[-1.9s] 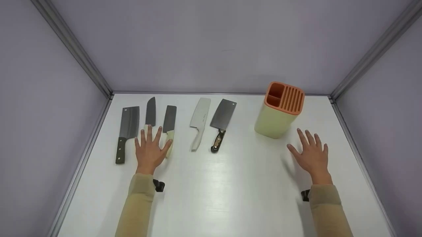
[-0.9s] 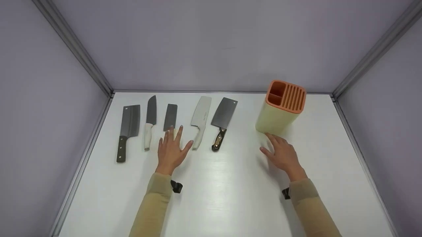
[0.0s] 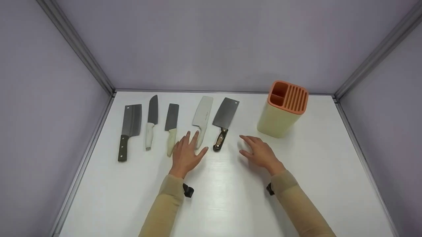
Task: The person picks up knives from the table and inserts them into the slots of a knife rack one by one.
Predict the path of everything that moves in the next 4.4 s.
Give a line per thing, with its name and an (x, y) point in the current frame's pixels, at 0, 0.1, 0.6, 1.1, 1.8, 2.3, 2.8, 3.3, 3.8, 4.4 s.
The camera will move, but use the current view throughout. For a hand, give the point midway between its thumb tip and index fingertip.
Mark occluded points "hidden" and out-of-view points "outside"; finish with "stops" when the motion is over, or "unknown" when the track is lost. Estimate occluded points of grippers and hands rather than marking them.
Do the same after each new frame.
steel cleaver with brown wooden handle: (224, 120) (224, 120) (224, 120) (224, 120) (224, 123) (230, 130) (233, 126) (236, 122) (240, 127) (256, 122)
left hand: (203, 138) (204, 139) (208, 140) (211, 143) unknown
right hand: (240, 142) (236, 142) (225, 141) (218, 145) (217, 150) (216, 152) (220, 145) (222, 135) (232, 121) (253, 107)

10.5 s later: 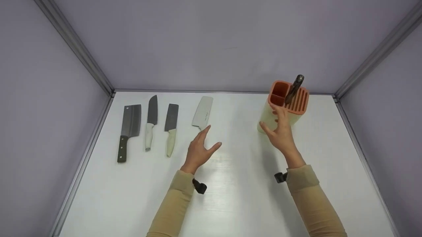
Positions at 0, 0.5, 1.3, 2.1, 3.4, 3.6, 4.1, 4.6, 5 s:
all-white kitchen knife: (201, 120) (201, 120) (201, 120) (200, 120) (199, 116) (203, 118) (216, 120) (224, 124) (227, 124)
left hand: (216, 133) (205, 135) (200, 137) (198, 139) (195, 104) (201, 103) (217, 107) (228, 111) (231, 113)
right hand: (265, 113) (249, 126) (225, 138) (218, 139) (222, 121) (223, 118) (224, 108) (227, 105) (228, 106)

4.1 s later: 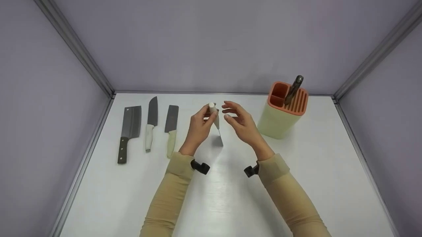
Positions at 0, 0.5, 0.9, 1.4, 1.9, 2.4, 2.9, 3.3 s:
all-white kitchen knife: (216, 121) (224, 125) (228, 125) (230, 125) (239, 125) (251, 127) (266, 121) (279, 116)
left hand: (218, 107) (228, 112) (231, 114) (232, 116) (233, 119) (234, 122) (240, 118) (244, 114)
right hand: (224, 109) (227, 106) (229, 107) (230, 107) (239, 104) (252, 103) (267, 98) (285, 90)

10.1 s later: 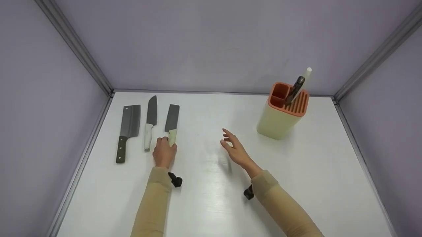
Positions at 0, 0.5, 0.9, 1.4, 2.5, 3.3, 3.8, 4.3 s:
square-tipped knife with gray blade and cream handle: (171, 128) (175, 121) (177, 118) (189, 120) (218, 131) (224, 129) (227, 130) (236, 128)
left hand: (173, 140) (172, 128) (175, 117) (186, 110) (224, 118) (228, 120) (232, 121) (234, 123)
right hand: (223, 134) (221, 132) (221, 129) (226, 119) (224, 113) (228, 114) (230, 114) (242, 109)

